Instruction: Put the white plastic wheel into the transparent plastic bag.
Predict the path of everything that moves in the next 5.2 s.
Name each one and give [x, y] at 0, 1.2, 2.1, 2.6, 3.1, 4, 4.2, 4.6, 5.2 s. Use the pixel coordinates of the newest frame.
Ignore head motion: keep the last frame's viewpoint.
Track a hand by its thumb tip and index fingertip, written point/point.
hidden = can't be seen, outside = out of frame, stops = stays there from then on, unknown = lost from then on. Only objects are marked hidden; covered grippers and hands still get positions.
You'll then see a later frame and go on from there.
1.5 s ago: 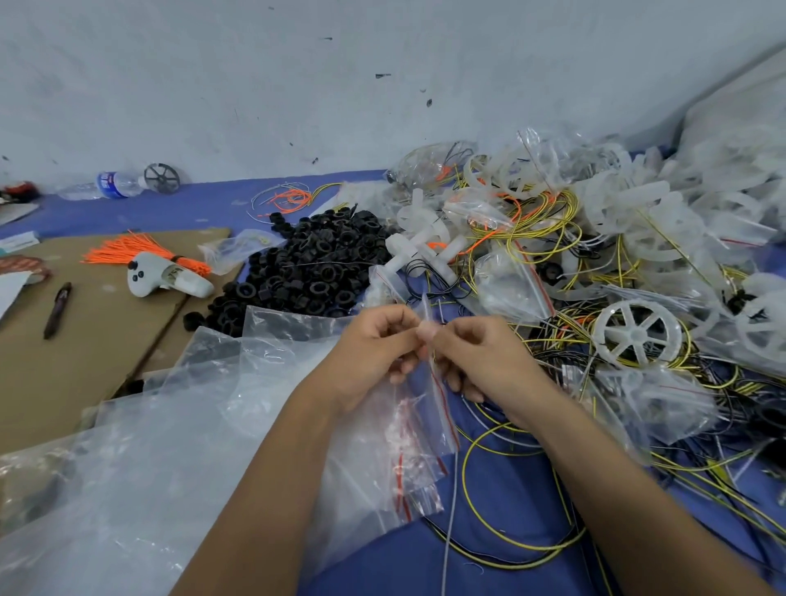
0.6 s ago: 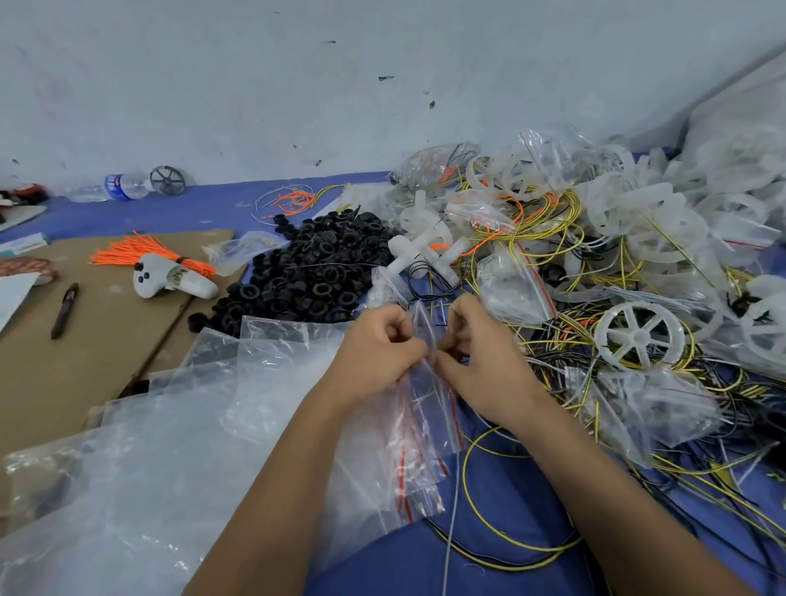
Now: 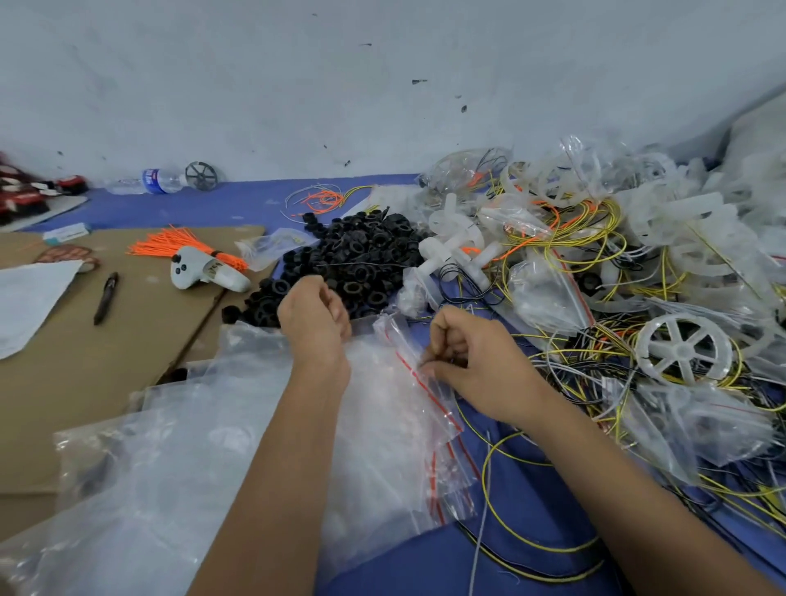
clear zip bag with red stripe: [362, 381] [342, 376] [368, 341] [354, 329] [358, 346] [353, 345] [362, 342] [385, 354] [385, 349]
black plastic ring cap: hidden [452, 327] [451, 369] hidden hidden hidden hidden [385, 385] [409, 382]
small clear packet of metal parts: [418, 292] [418, 292] hidden hidden hidden [444, 303] [514, 290] [540, 298] [495, 336]
left hand: [327, 292]/[320, 308] [412, 334]/[432, 337] [449, 321]/[444, 315] [425, 310]/[424, 305] [426, 314]/[432, 307] [403, 334]/[417, 326] [423, 334]/[435, 326] [419, 326]/[430, 313] [439, 308]/[438, 305]
right hand: [431, 366]/[439, 351] [466, 311]/[448, 329] [415, 383]/[449, 383] [416, 381]/[412, 382] [413, 395]/[414, 408] [461, 296]/[461, 307] [524, 277]/[519, 284] [558, 279]/[544, 284] [493, 343]/[487, 335]

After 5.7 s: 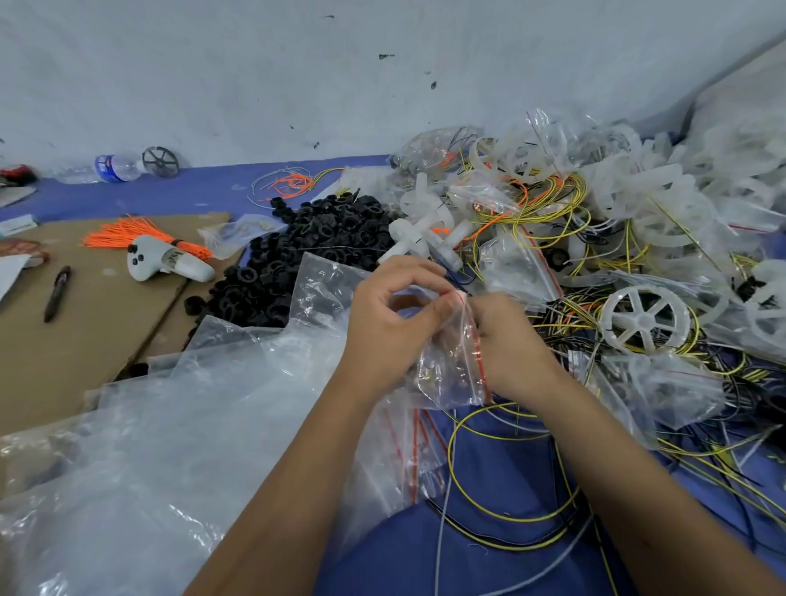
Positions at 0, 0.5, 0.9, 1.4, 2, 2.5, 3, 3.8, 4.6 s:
clear zip bag with red stripe: [375, 329] [353, 315] [366, 345] [366, 347] [386, 354] [383, 358] [418, 348] [420, 357] [391, 358]
black plastic ring cap: [357, 362] [329, 358] [345, 382] [332, 377] [334, 368] [321, 367] [314, 367] [305, 367] [305, 367]
small clear packet of metal parts: [445, 350] hidden hidden hidden hidden [344, 353] [330, 340] stops
long clear packet of metal parts: [484, 192] [484, 192] [484, 192] [484, 192] [484, 192] [484, 192] [484, 192] [478, 183] [356, 240]
left hand: [452, 299]/[450, 294] [462, 282]/[451, 283] [483, 301]/[464, 287] [449, 280]/[455, 288] [420, 272]/[432, 279] [440, 281]/[452, 287] [408, 280]/[409, 299] [468, 255]/[460, 263] [465, 296]/[468, 303]
right hand: [430, 326]/[458, 347] [407, 328]/[389, 314] [425, 335]/[406, 348] [423, 365]/[418, 358] [407, 340]/[393, 328] [423, 356]/[400, 342] [461, 346]/[440, 326] [501, 206]/[488, 178] [418, 221]/[419, 215]

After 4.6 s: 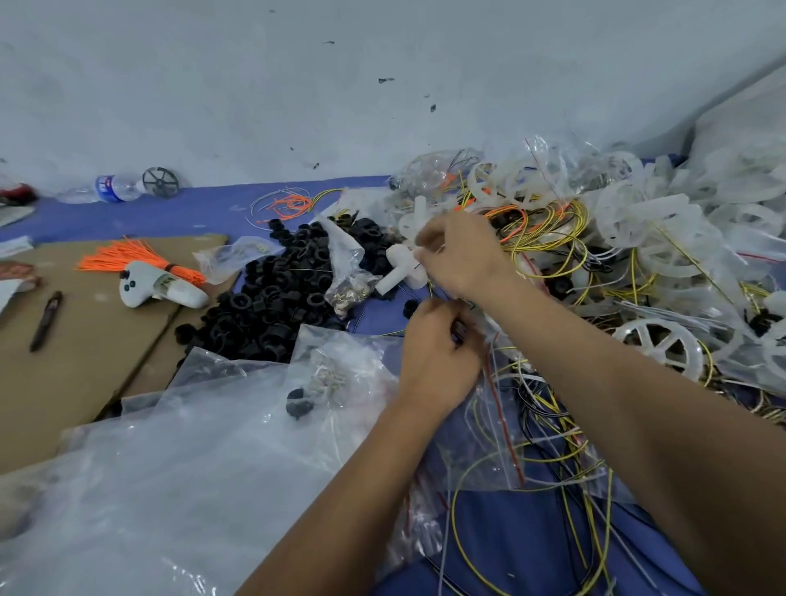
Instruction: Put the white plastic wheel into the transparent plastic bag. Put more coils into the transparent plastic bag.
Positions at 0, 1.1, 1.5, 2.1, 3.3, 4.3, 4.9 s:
clear zip bag with red stripe: [387, 393] [365, 383] [382, 390] [390, 385] [353, 388] [384, 370] [377, 370]
white plastic spoked wheel: [432, 261] [509, 304] [468, 348] [492, 330] hidden hidden hidden
left hand: [464, 328]/[467, 335] [445, 344]/[441, 353] [429, 310]/[426, 324] [414, 312]/[415, 310] [452, 307]/[461, 301] [470, 327]/[478, 330] [456, 322]/[463, 324]
right hand: [415, 249]/[417, 242] [506, 319]/[495, 306] [490, 323]/[482, 331] [487, 330]/[476, 328] [435, 406]/[398, 414] [587, 341]/[595, 294] [589, 352]/[586, 294]

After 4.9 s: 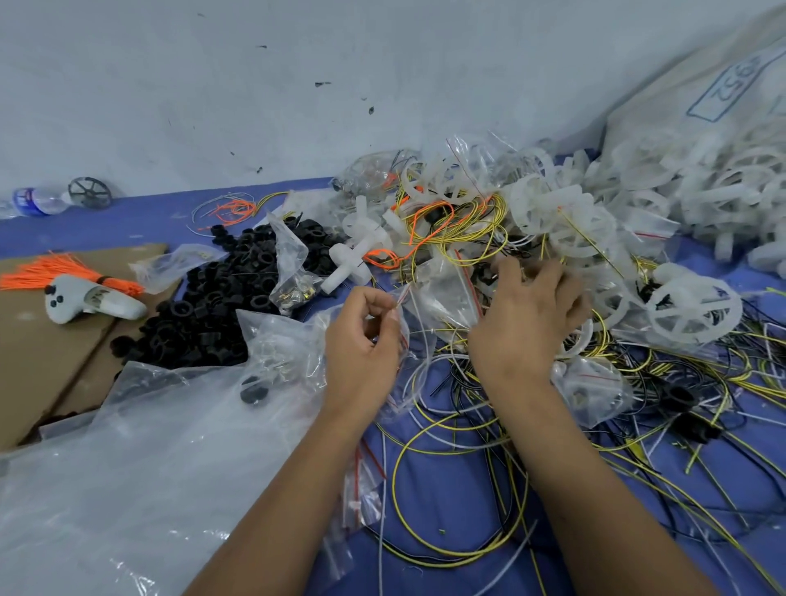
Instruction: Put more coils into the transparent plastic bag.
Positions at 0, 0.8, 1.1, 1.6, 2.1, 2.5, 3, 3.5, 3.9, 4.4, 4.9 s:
clear zip bag with red stripe: [317, 360] [312, 358] [304, 359] [295, 358] [307, 359] [306, 361] [320, 360] [327, 353] [326, 351] [313, 354] [296, 357]
white plastic spoked wheel: [572, 334] [572, 334] [572, 334] [572, 334] [572, 334] [572, 334] [572, 334] [557, 322] [537, 261] [462, 277] [419, 279]
white wire coil: hidden [516, 250] [408, 299] [388, 323] hidden hidden hidden hidden hidden hidden hidden
left hand: [390, 310]/[395, 310] [384, 311]/[390, 312] [367, 302]/[370, 301] [342, 282]/[346, 280] [387, 287]/[391, 283] [398, 298]/[404, 291] [401, 317]/[406, 313] [437, 347]/[416, 337] [424, 353]/[410, 350] [391, 333]/[390, 334] [366, 304]/[368, 312]
right hand: [510, 327]/[505, 275] [521, 254]/[526, 267] [418, 281]/[426, 271] [398, 320]/[401, 327] [391, 326]/[377, 326] [407, 341]/[405, 348] [446, 303]/[445, 311] [516, 323]/[508, 265] [524, 268]/[515, 216] [478, 292]/[439, 248] [435, 286]/[431, 248]

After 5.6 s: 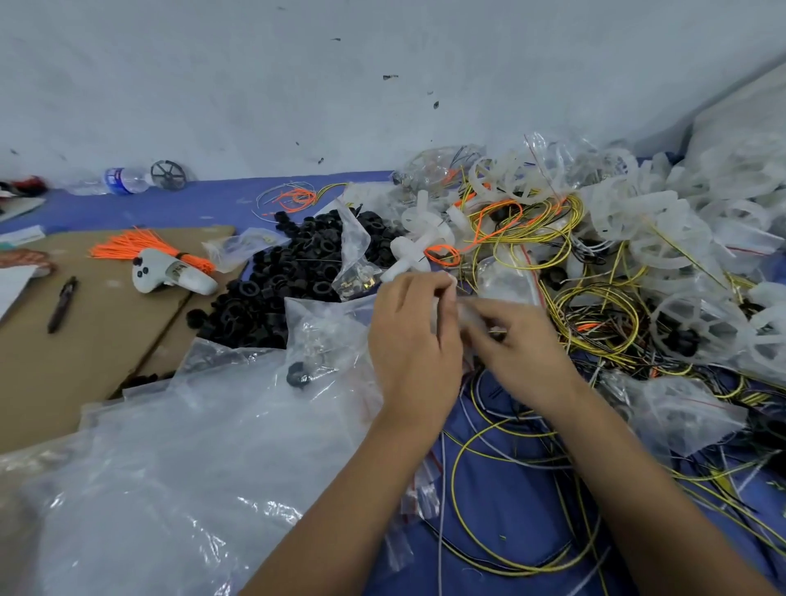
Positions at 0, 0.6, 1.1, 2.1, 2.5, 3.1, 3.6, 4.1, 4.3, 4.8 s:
clear zip bag with red stripe: [356, 344] [350, 334] [397, 316] [408, 322] [384, 325] [400, 322] [411, 325] [406, 326] [404, 327] [411, 327]
white plastic spoked wheel: [464, 310] [444, 309] [434, 312] [412, 318] [407, 318] [401, 317] [410, 317] stops
yellow wire coil: [596, 320] [596, 320] [596, 320] [596, 320] [596, 320] [596, 320] [593, 314] [603, 305] [595, 309] [592, 314]
left hand: [445, 289]/[448, 287] [412, 273]/[415, 287] [487, 302]/[487, 309] [514, 340]/[520, 321] [425, 301]/[437, 288] [492, 311]/[478, 311] [511, 332]/[500, 338] [489, 328]/[484, 339] [494, 326]/[484, 327] [577, 386]/[554, 379]
right hand: [462, 317]/[440, 322] [462, 312]/[442, 307] [485, 313]/[472, 317] unknown

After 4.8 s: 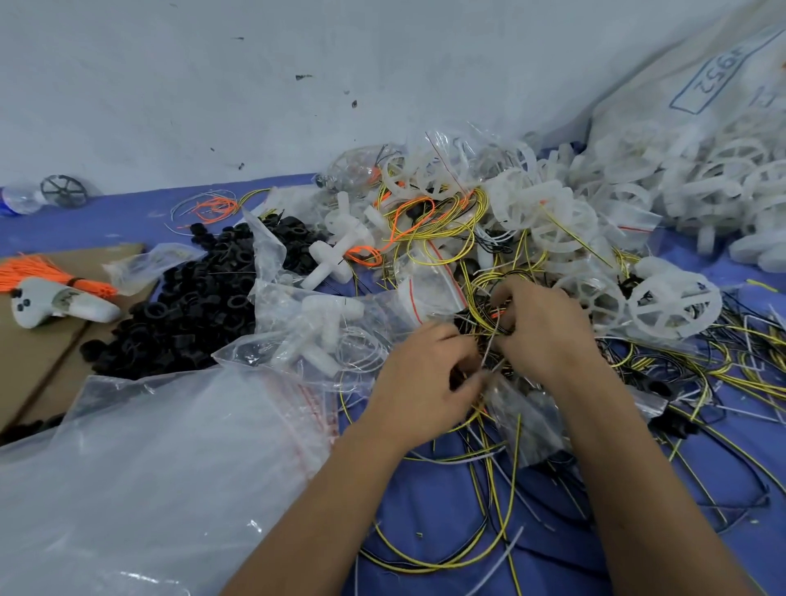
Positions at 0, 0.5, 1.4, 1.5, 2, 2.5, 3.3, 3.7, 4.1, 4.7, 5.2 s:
clear zip bag with red stripe: [325, 334] [307, 336] [306, 334] [301, 334] [288, 333] [275, 337] [298, 344] [299, 344] [308, 336] [318, 337] [317, 337]
white plastic spoked wheel: [322, 324] [303, 320] [299, 324] [296, 324] [279, 324] [261, 325] [281, 330] [289, 321] [292, 323] stops
yellow wire coil: [504, 301] [482, 278] [506, 257] [524, 225] [460, 250] [424, 324] [326, 355] [313, 368] stops
left hand: [488, 372]/[468, 369] [372, 320]/[368, 341] [381, 322]/[374, 319] [384, 320]/[365, 315] [357, 315]/[356, 333] [332, 280]/[334, 310] [379, 276]/[382, 299] [375, 278]/[383, 302] [384, 295]/[390, 315] [403, 306]/[409, 323] [398, 306]/[406, 324]
right hand: [499, 338]/[494, 298] [495, 272]/[492, 265] [553, 231]/[541, 232] [573, 231]/[560, 233] [510, 239]/[504, 235] [449, 295]/[445, 298] [392, 330]/[384, 341] [371, 332]/[381, 358] [408, 325]/[397, 332] [533, 301]/[520, 291] [467, 354]/[449, 343]

